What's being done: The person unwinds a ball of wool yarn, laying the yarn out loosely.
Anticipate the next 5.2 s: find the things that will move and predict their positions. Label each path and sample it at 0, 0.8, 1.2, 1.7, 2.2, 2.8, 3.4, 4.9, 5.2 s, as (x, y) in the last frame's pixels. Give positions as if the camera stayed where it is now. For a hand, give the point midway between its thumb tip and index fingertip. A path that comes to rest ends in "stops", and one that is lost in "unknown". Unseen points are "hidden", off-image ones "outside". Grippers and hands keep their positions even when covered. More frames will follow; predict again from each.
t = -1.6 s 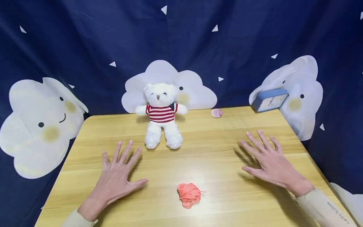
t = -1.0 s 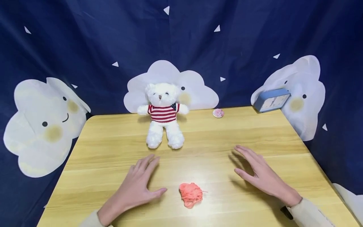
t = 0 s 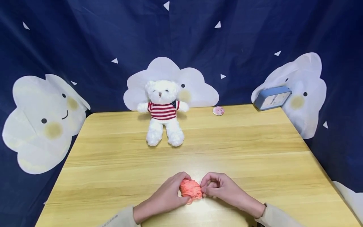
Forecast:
ball of coral-orange wool yarn: (191, 189) (188, 168) (184, 163) (173, 160) (172, 158) (164, 159) (154, 152) (160, 152) (161, 153)
left hand: (189, 192) (188, 168) (184, 162) (179, 159) (177, 158) (168, 153) (158, 146) (164, 147) (166, 148)
right hand: (201, 190) (201, 173) (207, 164) (218, 160) (227, 159) (237, 157) (246, 155) (224, 150) (193, 151)

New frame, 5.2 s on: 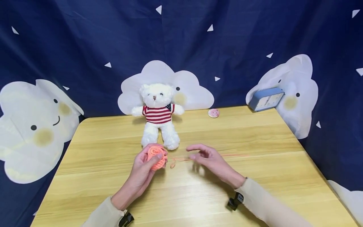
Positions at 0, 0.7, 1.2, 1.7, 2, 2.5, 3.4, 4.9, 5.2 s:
right hand: (189, 154) (177, 158) (208, 144) (234, 139) (248, 136) (261, 133) (250, 149) (173, 165) (179, 163)

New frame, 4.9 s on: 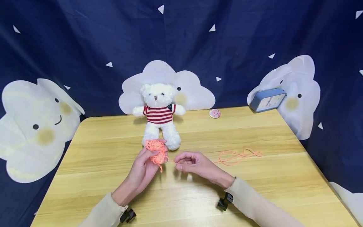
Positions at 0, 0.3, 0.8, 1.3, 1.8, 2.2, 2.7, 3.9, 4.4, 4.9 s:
ball of coral-orange wool yarn: (157, 151) (154, 151) (151, 154) (149, 155) (147, 152) (149, 150) (147, 149) (148, 147) stops
left hand: (160, 147) (160, 147) (155, 148) (154, 149) (149, 148) (148, 147) (145, 145) (149, 144) (151, 143) (152, 142)
right hand: (175, 166) (180, 164) (204, 151) (232, 143) (248, 143) (254, 144) (261, 145) (221, 145) (188, 155) (187, 159)

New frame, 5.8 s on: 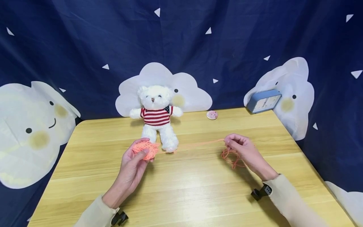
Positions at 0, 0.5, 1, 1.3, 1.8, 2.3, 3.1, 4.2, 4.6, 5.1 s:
right hand: (224, 142) (249, 140) (253, 145) (252, 146) (236, 142) (193, 151) (179, 160) (236, 140) (250, 142) (256, 144)

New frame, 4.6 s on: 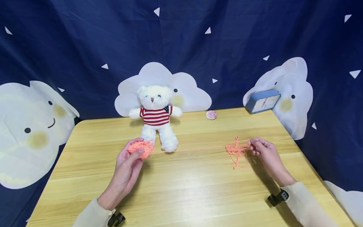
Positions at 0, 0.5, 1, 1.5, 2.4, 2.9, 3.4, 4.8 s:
ball of coral-orange wool yarn: (141, 149) (142, 149) (143, 150) (145, 152) (148, 148) (149, 145) (148, 146) (144, 149)
left hand: (141, 144) (141, 144) (139, 143) (142, 146) (146, 142) (149, 143) (149, 142) (145, 145)
right hand: (250, 142) (255, 144) (257, 144) (258, 143) (252, 139) (215, 145) (182, 156) (209, 144)

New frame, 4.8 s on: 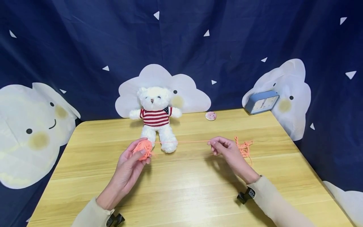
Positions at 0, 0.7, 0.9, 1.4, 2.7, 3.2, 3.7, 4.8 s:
left hand: (145, 145) (141, 146) (140, 145) (137, 144) (139, 143) (145, 144) (147, 144) (139, 145)
right hand: (209, 144) (226, 141) (230, 141) (247, 142) (241, 142) (190, 154) (174, 161) (223, 140)

